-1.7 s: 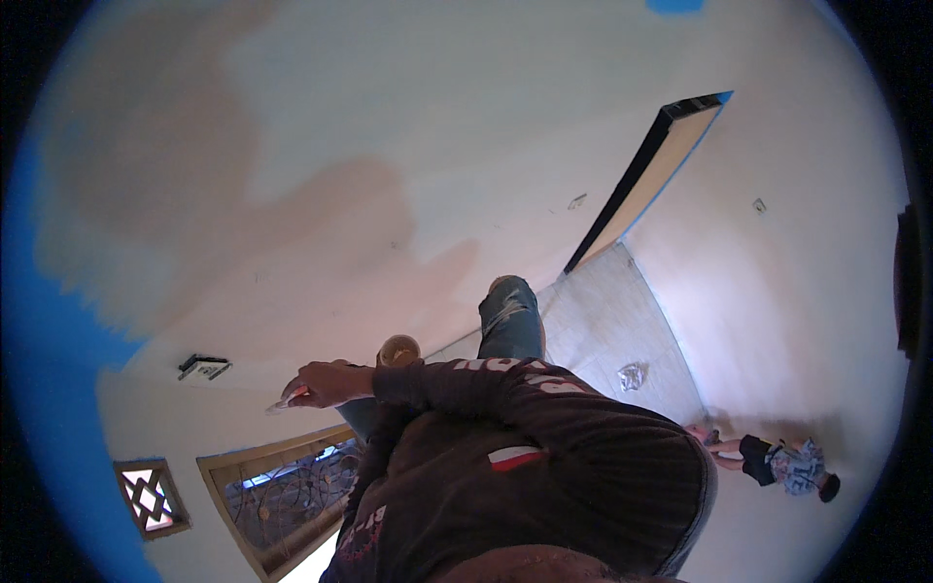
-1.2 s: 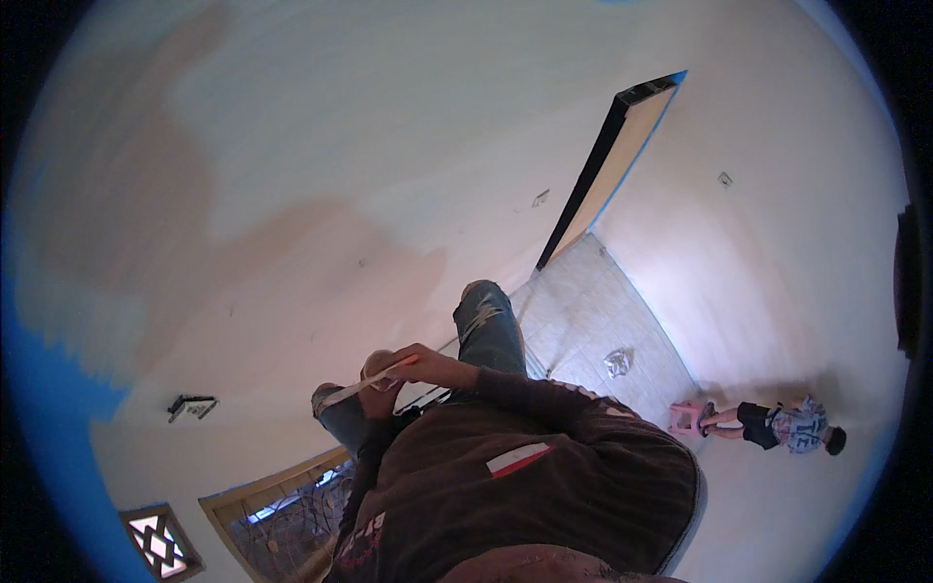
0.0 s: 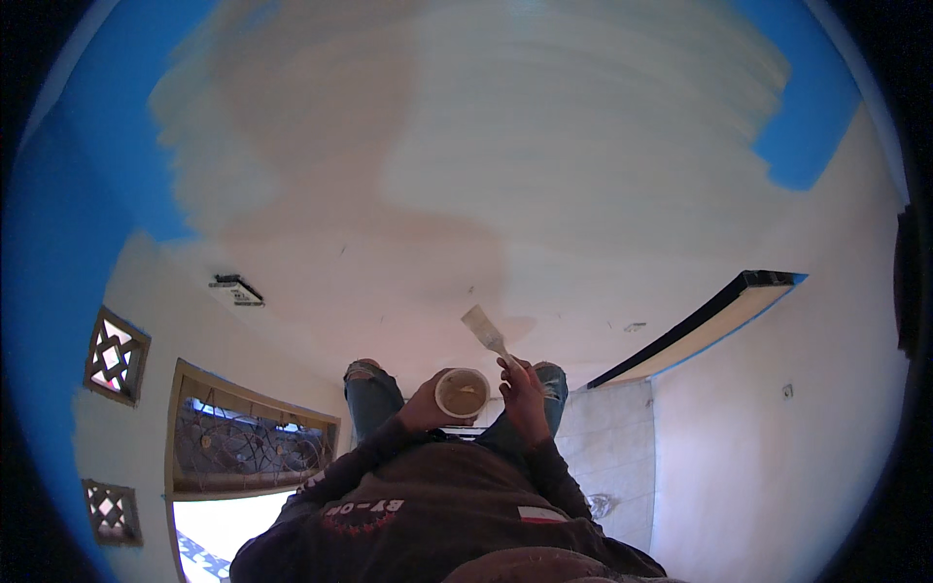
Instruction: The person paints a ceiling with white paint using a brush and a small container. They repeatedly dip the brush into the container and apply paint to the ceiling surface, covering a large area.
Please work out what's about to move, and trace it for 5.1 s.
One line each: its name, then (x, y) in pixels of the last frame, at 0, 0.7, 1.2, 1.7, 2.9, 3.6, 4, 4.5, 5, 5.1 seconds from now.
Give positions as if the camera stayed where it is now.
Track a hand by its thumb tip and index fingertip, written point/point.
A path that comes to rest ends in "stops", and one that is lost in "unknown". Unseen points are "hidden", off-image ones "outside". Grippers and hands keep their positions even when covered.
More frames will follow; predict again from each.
flat paintbrush: (490, 337) (442, 348) (430, 339) (440, 337) (257, 20) (194, 50) (149, 89) (221, 18) (231, 28) (216, 35)
small plastic paint cup: (462, 392) (473, 389) (462, 383) (474, 388) (501, 385) stops
left hand: (473, 422)/(467, 370) (481, 420)/(478, 363) (474, 415)/(465, 354) (478, 417)/(475, 356) (235, 35)/(225, 51) (177, 65)/(166, 82) (135, 101)/(125, 120) (186, 58)/(192, 34) (196, 62)/(209, 33) (182, 69)/(193, 41)
right hand: (513, 369)/(507, 359) (480, 374)/(474, 367) (482, 389)/(484, 362) (455, 411)/(483, 354) (482, 401)/(507, 369) stops

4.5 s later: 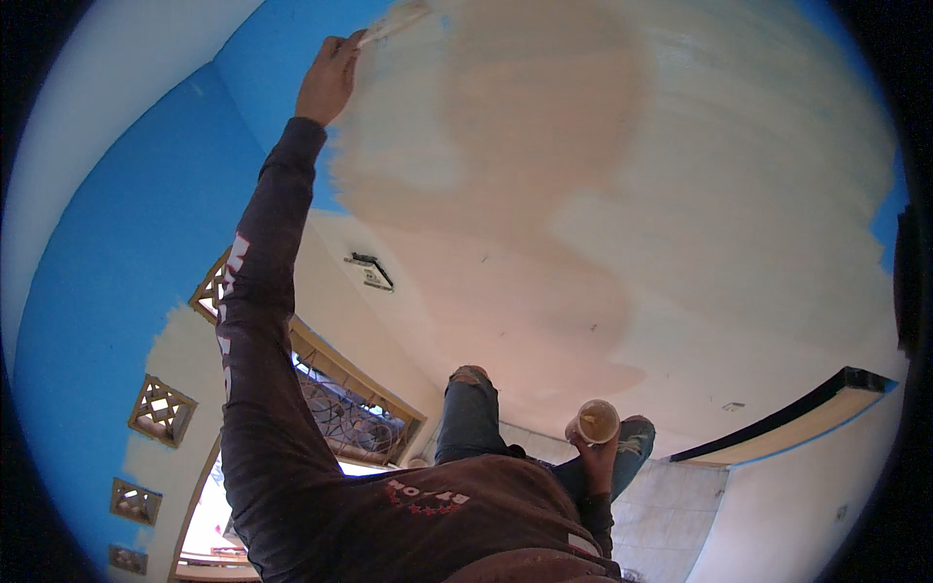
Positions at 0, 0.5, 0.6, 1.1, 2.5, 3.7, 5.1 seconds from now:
flat paintbrush: (385, 26) (394, 37) (378, 40) (315, 64) (363, 35) (299, 81) (355, 67)
left hand: (351, 56)/(357, 35) (360, 61)/(372, 38) (344, 64)/(356, 41) (288, 87)/(296, 68) (338, 55)/(343, 35) (276, 100)/(281, 88) (332, 86)/(339, 67)

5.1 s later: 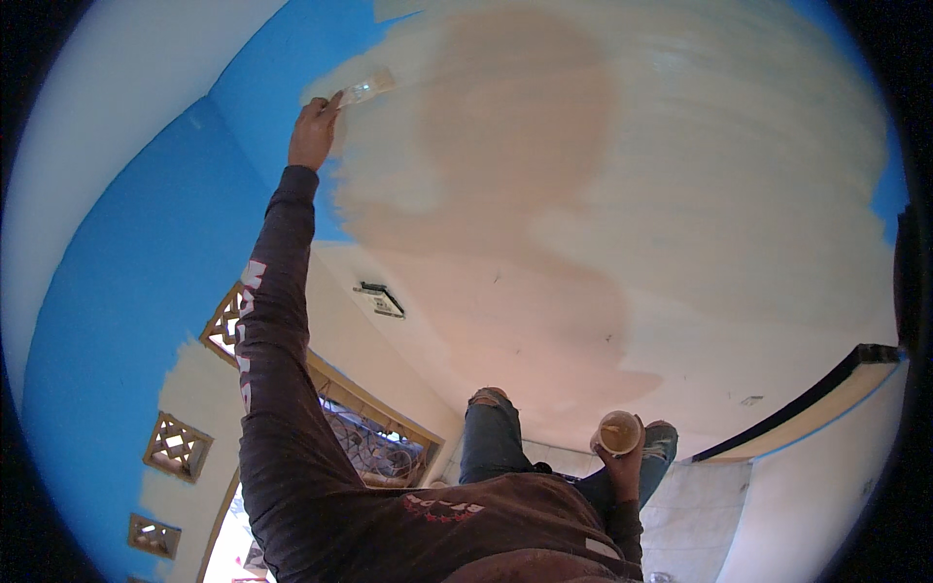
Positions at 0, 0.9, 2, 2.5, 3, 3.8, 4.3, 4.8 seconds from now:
flat paintbrush: (359, 92) (269, 124) (545, 263) (387, 100) (339, 59) (296, 96) (268, 149) (430, 272)
small plastic paint cup: (620, 433) (618, 432) (620, 409) (615, 431) hidden hidden (616, 435) (617, 438)
left hand: (336, 112)/(342, 93) (262, 145)/(262, 132) (490, 261)/(511, 241) (362, 124)/(368, 101) (325, 65)/(333, 43) (273, 118)/(277, 105) (275, 166)/(274, 171) (423, 305)/(423, 297)
right hand: (595, 447)/(637, 416) (600, 446)/(638, 415) (596, 428)/(639, 389) (591, 448)/(630, 413) unknown

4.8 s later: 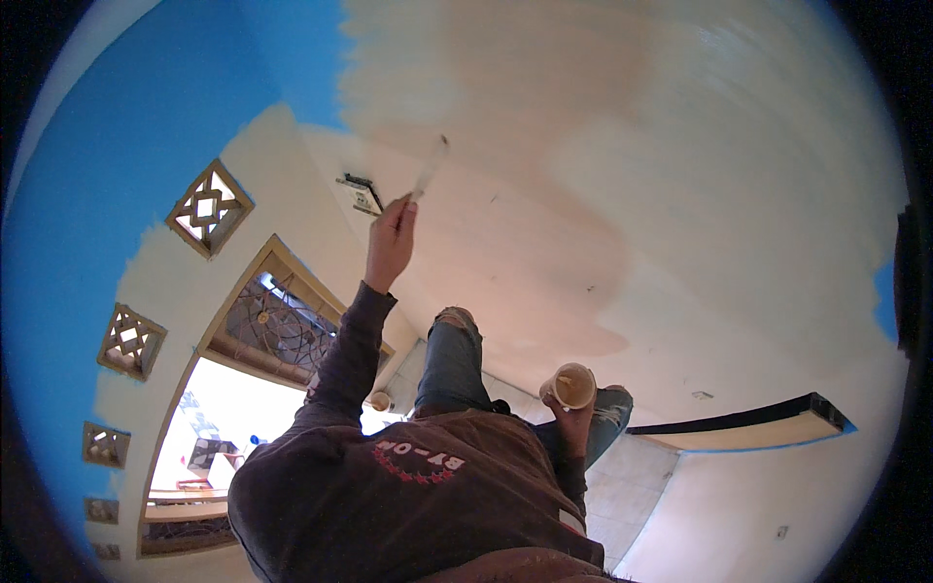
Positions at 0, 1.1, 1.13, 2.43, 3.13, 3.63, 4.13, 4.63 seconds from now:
flat paintbrush: (427, 172) (496, 289) (496, 288) (485, 309) (462, 295) (439, 220) (462, 243) (462, 271)
left hand: (412, 205)/(414, 197) (478, 311)/(477, 305) (479, 312)/(478, 306) (470, 325)/(465, 327) (457, 318)/(458, 323) (446, 243)/(438, 244) (459, 262)/(453, 258) (452, 279)/(448, 280)

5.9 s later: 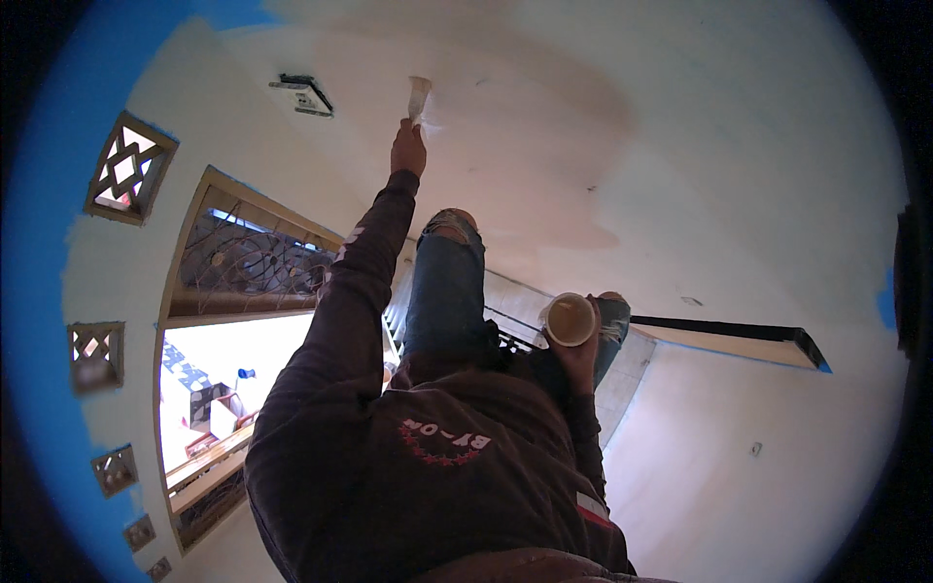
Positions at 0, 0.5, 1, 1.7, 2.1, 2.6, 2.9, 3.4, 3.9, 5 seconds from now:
flat paintbrush: (417, 102) (431, 164) (430, 110) (442, 109) (436, 116) (434, 107) (419, 112) (447, 118) (450, 139) (442, 156)
left hand: (418, 126)/(411, 126) (425, 178)/(417, 176) (424, 122)/(409, 123) (441, 135)/(433, 132) (434, 143)/(427, 145) (432, 133)/(425, 131) (422, 139)/(415, 141) (441, 145)/(434, 141) (438, 152)/(432, 151) (435, 173)/(429, 170)

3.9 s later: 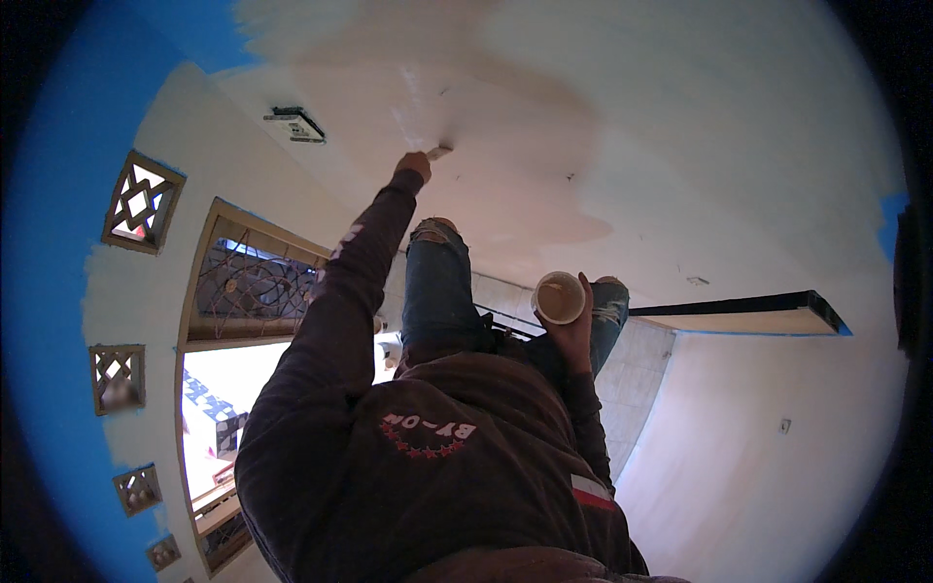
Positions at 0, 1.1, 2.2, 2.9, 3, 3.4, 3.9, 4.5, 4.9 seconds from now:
flat paintbrush: (436, 152) (432, 169) (441, 78) (452, 170) (454, 164) (468, 125) (505, 128) (520, 141) (561, 118)
left hand: (426, 164)/(420, 165) (427, 185)/(422, 184) (436, 106)/(427, 104) (446, 181)/(438, 181) (447, 174)/(438, 175) (460, 143)/(450, 148) (499, 156)/(490, 153) (510, 153)/(496, 152) (551, 144)/(538, 142)
right hand: (539, 312)/(582, 274) (533, 321)/(567, 282) (535, 313)/(581, 274) (535, 311)/(574, 275) (533, 313)/(569, 276) (532, 313)/(568, 277) (532, 315)/(560, 282) stops

